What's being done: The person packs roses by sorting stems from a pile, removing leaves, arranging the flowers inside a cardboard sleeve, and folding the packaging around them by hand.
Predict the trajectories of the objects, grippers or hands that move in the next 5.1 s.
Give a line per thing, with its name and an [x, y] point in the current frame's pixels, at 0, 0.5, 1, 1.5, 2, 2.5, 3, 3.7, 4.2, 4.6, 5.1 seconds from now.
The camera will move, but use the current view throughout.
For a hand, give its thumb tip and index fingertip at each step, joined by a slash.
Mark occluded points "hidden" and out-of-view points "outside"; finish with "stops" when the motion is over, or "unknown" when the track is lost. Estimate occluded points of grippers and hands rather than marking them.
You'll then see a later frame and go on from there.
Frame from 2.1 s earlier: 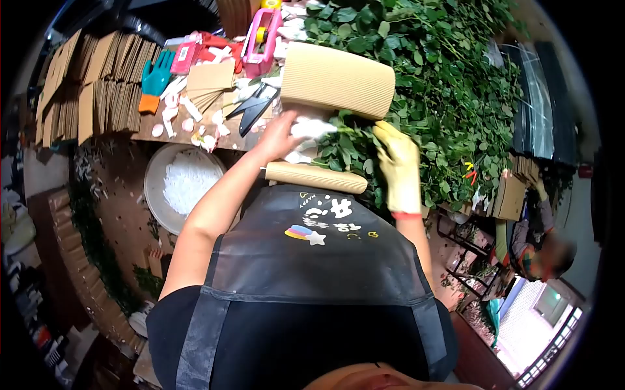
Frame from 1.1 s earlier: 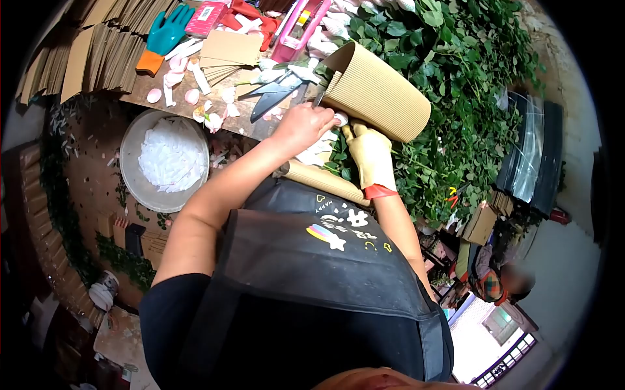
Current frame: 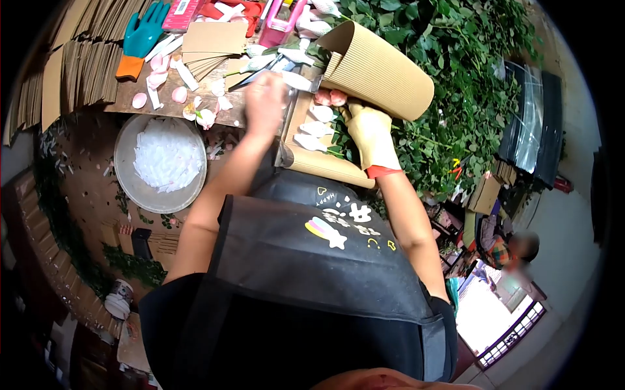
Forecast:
bunch of white bud nets: [296, 82] [300, 90] [305, 97] [308, 104] [291, 138] [283, 130] [286, 163] [155, 173] hidden hidden hidden
left hand: [281, 78]/[283, 91] [321, 118]/[314, 115] [320, 116]/[316, 116] [322, 105]/[311, 102] [304, 133]/[289, 120] [278, 108]/[270, 115] [308, 137]/[295, 140] [274, 135]/[257, 113] [309, 152]/[310, 100] [313, 138]/[307, 101] [315, 127]/[305, 104]
right hand: [340, 111]/[353, 112] [340, 120]/[353, 112] [337, 120]/[352, 113] [338, 120]/[350, 116] [340, 142]/[349, 136] [337, 136]/[340, 132] [332, 151]/[332, 146] [331, 145]/[333, 144] [328, 137]/[330, 134] [334, 139]/[337, 136] [333, 128]/[334, 123]

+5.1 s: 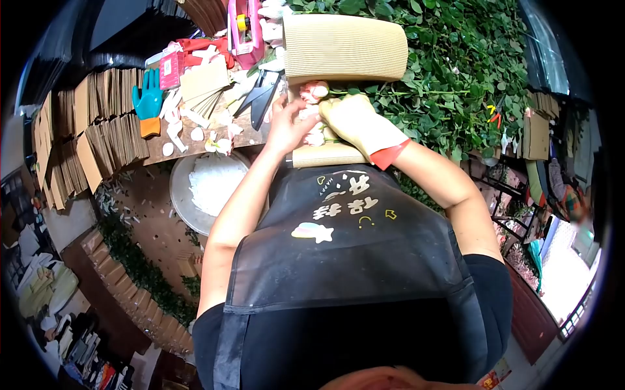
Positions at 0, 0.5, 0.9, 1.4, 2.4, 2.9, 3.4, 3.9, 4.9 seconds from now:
corrugated cardboard wrapping sheet: [346, 48] [346, 48] [346, 48] [346, 48] [375, 91] [348, 158] [321, 156] [331, 157] [344, 154]
small cardboard card: [204, 77] [204, 77] [204, 77] [204, 77] [204, 77] [204, 77] [204, 77] [200, 91] [319, 116]
left hand: [318, 121]/[303, 104] [319, 120]/[304, 107] [319, 106]/[309, 86] [316, 107]/[305, 97] [303, 96]/[296, 86] [338, 133]/[341, 100] [334, 129]/[347, 102] [345, 128]/[342, 90] [291, 117]/[293, 105]
right hand: [329, 116]/[331, 111] [328, 104]/[335, 99] [330, 104]/[335, 102] [315, 95]/[321, 92] [397, 101]/[385, 80] [348, 134]/[347, 115] [324, 167]/[313, 150] [209, 93]/[206, 82] [323, 116]/[337, 126]

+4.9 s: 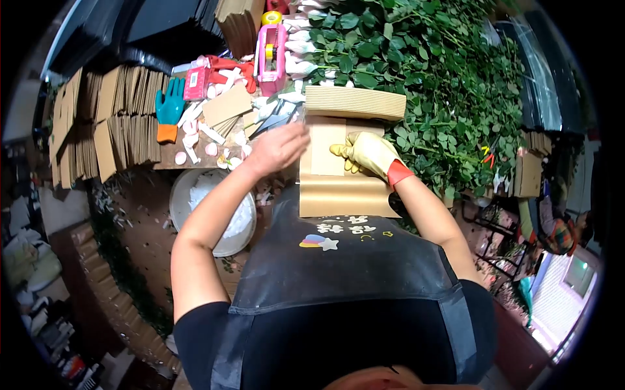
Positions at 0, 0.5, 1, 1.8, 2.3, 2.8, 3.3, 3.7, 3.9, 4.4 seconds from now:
corrugated cardboard wrapping sheet: [347, 185] [362, 164] [363, 160] [366, 163] [366, 165] [364, 173] [364, 170] [365, 186] stops
pink rose with leafy stem: hidden hidden hidden hidden [445, 73] [358, 95] [440, 83] [397, 176] [382, 174] [382, 174]
left hand: [304, 146]/[308, 136] [328, 155]/[325, 153] [326, 155]/[327, 151] [325, 155]/[326, 151] [324, 155]/[325, 152] [323, 157]/[326, 152] [325, 157]/[326, 151] [329, 175]/[332, 143] [328, 175]/[331, 159] [326, 177]/[333, 162]
right hand: [332, 148]/[344, 159] [403, 70]/[401, 68] [404, 105]/[400, 98] [410, 117]/[403, 116] [440, 86]/[441, 70] [384, 98]/[370, 92] [456, 95]/[450, 85] [400, 180]/[392, 171] [419, 160]/[413, 145] [414, 141]/[413, 141]

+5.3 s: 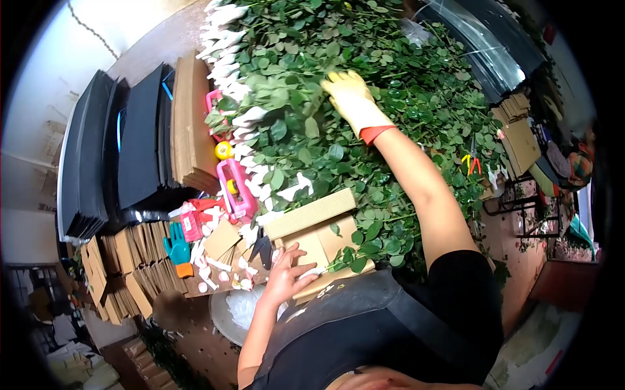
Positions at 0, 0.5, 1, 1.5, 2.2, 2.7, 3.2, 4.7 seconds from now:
pink rose with leafy stem: [317, 86] [374, 229] [362, 238] stops
pink rose with leafy stem: hidden hidden hidden hidden [327, 82] [337, 125] hidden hidden
left hand: [316, 279]/[315, 266] [316, 277]/[292, 240] [315, 278]/[308, 260] stops
right hand: [334, 94]/[326, 83] [439, 219]/[429, 213] [417, 165]/[412, 158] [446, 207]/[438, 202] [346, 88]/[343, 80] [363, 137]/[351, 129] [391, 170]/[390, 166] [360, 118]/[344, 100]

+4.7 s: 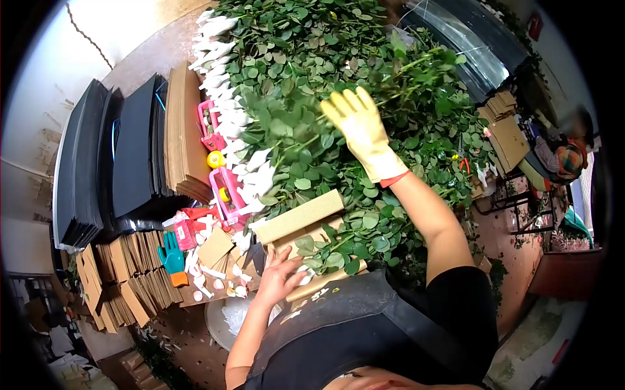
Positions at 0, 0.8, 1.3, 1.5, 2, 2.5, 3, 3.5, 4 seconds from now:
pink rose with leafy stem: [322, 135] [330, 153] [327, 139] [356, 218] [334, 225] stops
pink rose with leafy stem: hidden hidden hidden hidden [340, 139] [332, 141] [351, 222] [324, 225] [324, 225]
pink rose with leafy stem: hidden hidden hidden hidden hidden hidden hidden [342, 126] [347, 224]
left hand: [306, 276]/[301, 263] [306, 270]/[299, 265] [304, 269]/[301, 263] [302, 268]/[291, 249] [304, 265]/[298, 251] [300, 256]/[295, 250] [300, 257]/[294, 241] [299, 255]/[286, 238] [298, 256]/[287, 239]
right hand: [346, 123]/[331, 106] [345, 156]/[345, 150] [363, 140]/[360, 143] [381, 214]/[377, 218] [358, 152]/[355, 148] [374, 137]/[362, 130] [384, 219]/[376, 211] [354, 134]/[349, 129] [381, 212]/[372, 197]

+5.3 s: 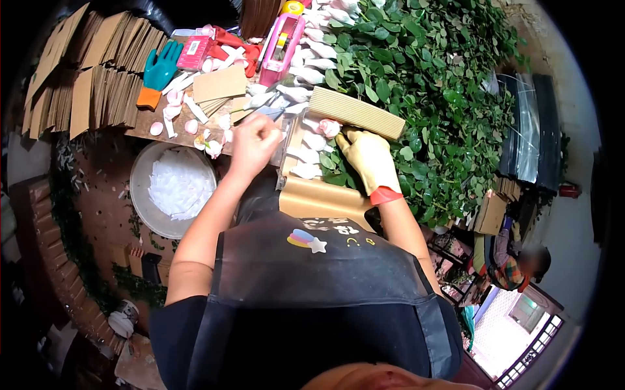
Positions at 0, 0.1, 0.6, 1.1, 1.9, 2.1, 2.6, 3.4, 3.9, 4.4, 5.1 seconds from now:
pink rose with leafy stem: [310, 156] [310, 156] [310, 156] [310, 156] [310, 156] [313, 157] [310, 157] [310, 157] [314, 157] [323, 161] [320, 165]
bunch of white bud nets: [277, 135] [285, 132] [274, 131] [268, 139] [257, 153] [281, 174] [271, 184] [224, 178] hidden hidden hidden
left hand: [279, 129]/[272, 132] [297, 128]/[285, 132] [271, 121]/[267, 132] [308, 143]/[301, 144] [255, 137]/[251, 139] [296, 153]/[283, 151] [288, 165]/[276, 165] [213, 163]/[215, 168] [311, 177]/[297, 129] [313, 166]/[308, 131] [316, 157]/[311, 143]
right hand: [338, 141]/[350, 142] [336, 141]/[348, 141] [337, 144]/[347, 141] [334, 151]/[345, 142] [343, 152]/[350, 138] [330, 166]/[339, 160] [328, 174]/[333, 165] [325, 178]/[334, 174] [330, 179]/[331, 175] [330, 170]/[333, 169] [337, 149]/[339, 139]

